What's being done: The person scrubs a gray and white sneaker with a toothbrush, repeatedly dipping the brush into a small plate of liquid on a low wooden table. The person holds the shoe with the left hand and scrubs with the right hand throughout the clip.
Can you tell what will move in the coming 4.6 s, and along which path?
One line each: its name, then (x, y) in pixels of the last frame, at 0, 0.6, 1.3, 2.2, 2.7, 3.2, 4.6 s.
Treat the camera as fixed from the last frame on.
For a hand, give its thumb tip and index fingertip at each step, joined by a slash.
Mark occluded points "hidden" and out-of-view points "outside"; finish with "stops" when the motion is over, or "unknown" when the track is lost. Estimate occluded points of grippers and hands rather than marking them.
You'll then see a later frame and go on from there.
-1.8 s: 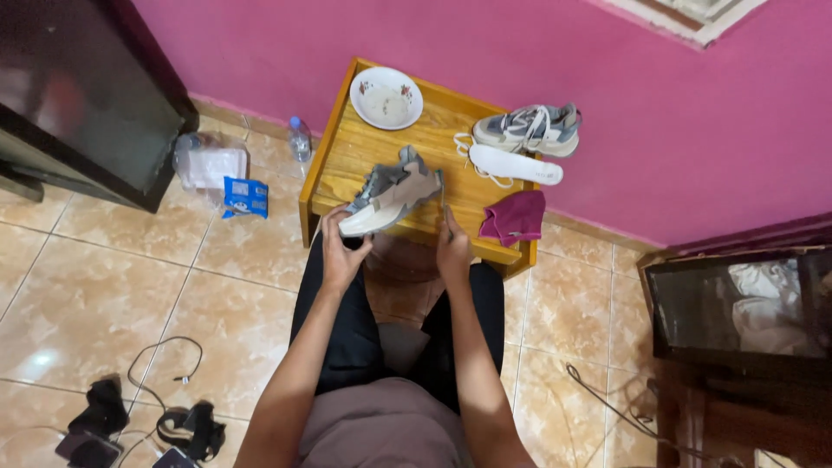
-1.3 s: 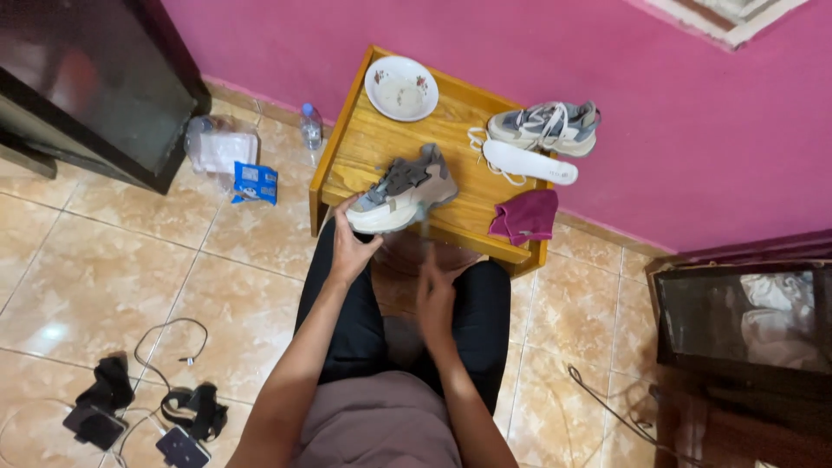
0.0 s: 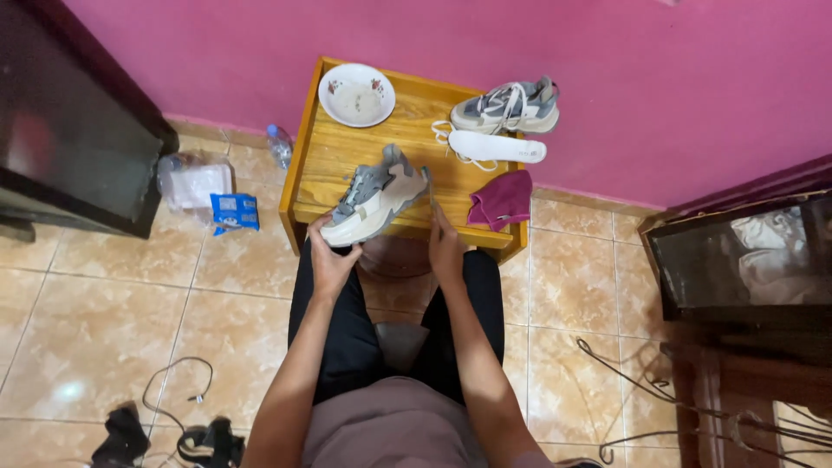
toothbrush: (430, 194) (371, 255) (425, 211) (379, 253) (366, 259) (418, 202) (365, 254)
right hand: (434, 220)/(438, 199) (388, 292)/(381, 265) (430, 239)/(433, 216) (393, 293)/(391, 264) (382, 294)/(376, 270) (421, 228)/(427, 200) (382, 290)/(379, 266)

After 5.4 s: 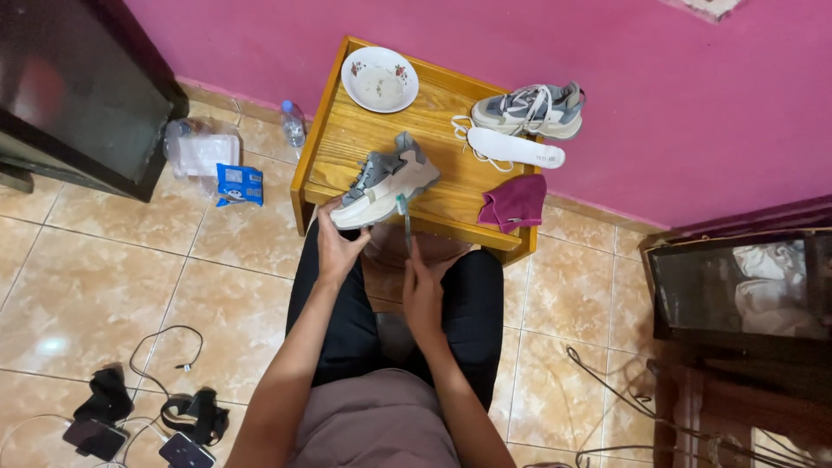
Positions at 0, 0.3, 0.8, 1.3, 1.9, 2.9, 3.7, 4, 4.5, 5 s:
toothbrush: (407, 224) (442, 187) (376, 243) (433, 200) (444, 186) (375, 245) (446, 189) (392, 234) (396, 242) (432, 204)
right hand: (409, 267)/(415, 239) (440, 220)/(449, 194) (385, 279)/(385, 251) (434, 222)/(442, 199) (446, 210)/(452, 189) (389, 283)/(383, 267) (448, 212)/(452, 192) (396, 272)/(400, 243) (399, 274)/(403, 246) (433, 233)/(437, 212)

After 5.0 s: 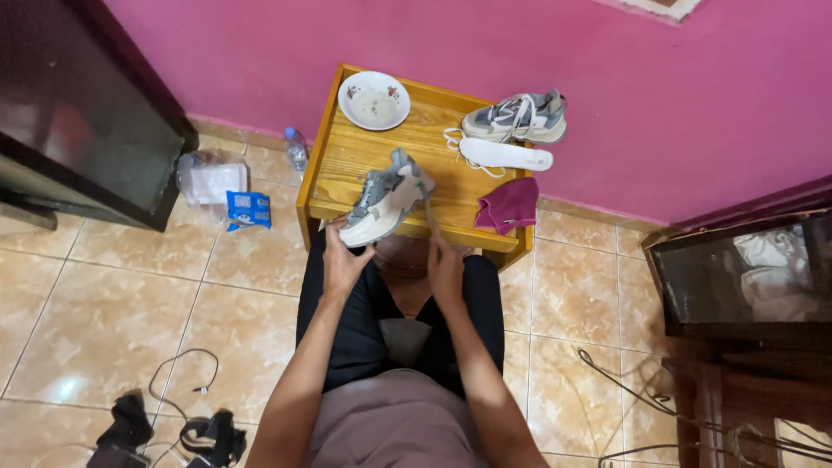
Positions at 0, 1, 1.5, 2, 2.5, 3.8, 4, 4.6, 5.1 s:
toothbrush: (429, 212) (403, 235) (407, 227) (415, 237) (389, 239) (405, 232) (440, 195) (392, 247) (399, 239)
right hand: (432, 238)/(435, 219) (409, 274)/(411, 248) (413, 254)/(415, 229) (419, 261)/(423, 238) (402, 279)/(399, 254) (414, 266)/(413, 244) (443, 219)/(445, 201) (406, 283)/(404, 258) (408, 272)/(408, 247)

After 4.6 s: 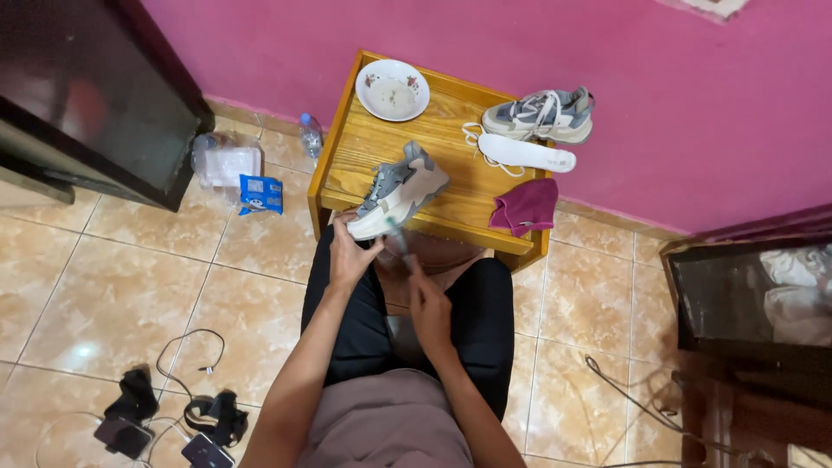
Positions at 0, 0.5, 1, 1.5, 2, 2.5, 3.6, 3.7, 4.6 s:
toothbrush: (402, 244) (409, 235) (438, 217) (401, 242) (378, 250) (435, 209) (387, 253) (403, 237) (402, 226)
right hand: (414, 281)/(413, 256) (416, 270)/(418, 245) (441, 249)/(445, 225) (409, 280)/(410, 252) (387, 282)/(384, 269) (441, 241)/(445, 218) (395, 283)/(397, 255) (411, 277)/(413, 250) (413, 268)/(413, 241)

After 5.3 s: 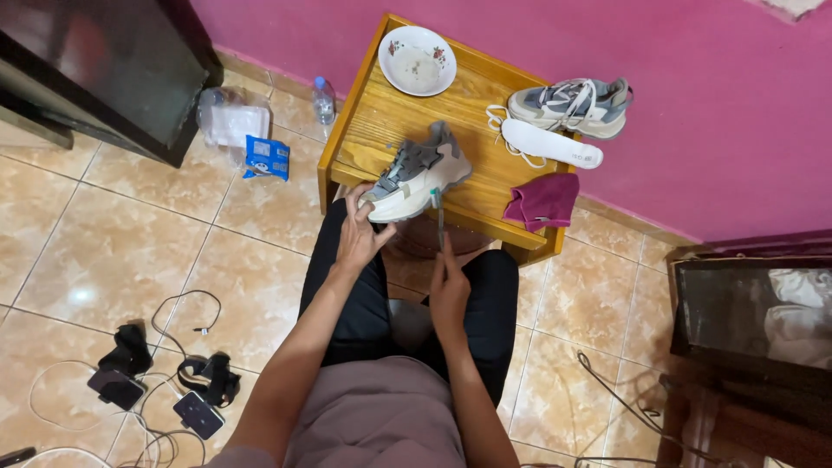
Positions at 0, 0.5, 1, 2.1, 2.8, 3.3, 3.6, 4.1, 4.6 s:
toothbrush: (439, 218) (402, 237) (442, 202) (419, 229) (430, 221) (457, 193) (432, 214) (422, 225) (464, 183)
left hand: (392, 218)/(374, 208) (394, 215)/(372, 207) (398, 216)/(372, 207) (394, 221)/(370, 202) (390, 223)/(366, 190) stops
right hand: (441, 262)/(448, 235) (411, 280)/(412, 251) (447, 240)/(452, 213) (422, 271)/(426, 243) (433, 256)/(439, 230) (456, 223)/(464, 200) (434, 243)/(441, 218) (422, 265)/(428, 240) (463, 216)/(471, 192)

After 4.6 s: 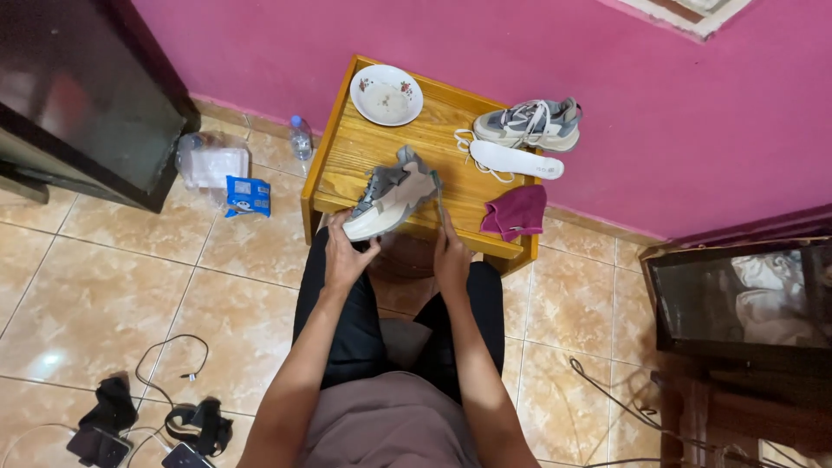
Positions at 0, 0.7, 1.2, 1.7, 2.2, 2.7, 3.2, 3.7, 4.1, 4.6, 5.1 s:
toothbrush: (439, 200) (412, 229) (391, 238) (386, 247) (390, 238) (395, 239) (422, 226) (430, 209) (396, 251) (381, 259) (451, 196)
right hand: (442, 231)/(447, 207) (413, 257)/(421, 227) (403, 281)/(398, 247) (401, 288)/(393, 254) (402, 285)/(399, 250) (405, 281)/(405, 250) (431, 263)/(422, 238) (442, 252)/(445, 222) (405, 288)/(402, 255) (400, 298)/(389, 267) (453, 223)/(455, 196)

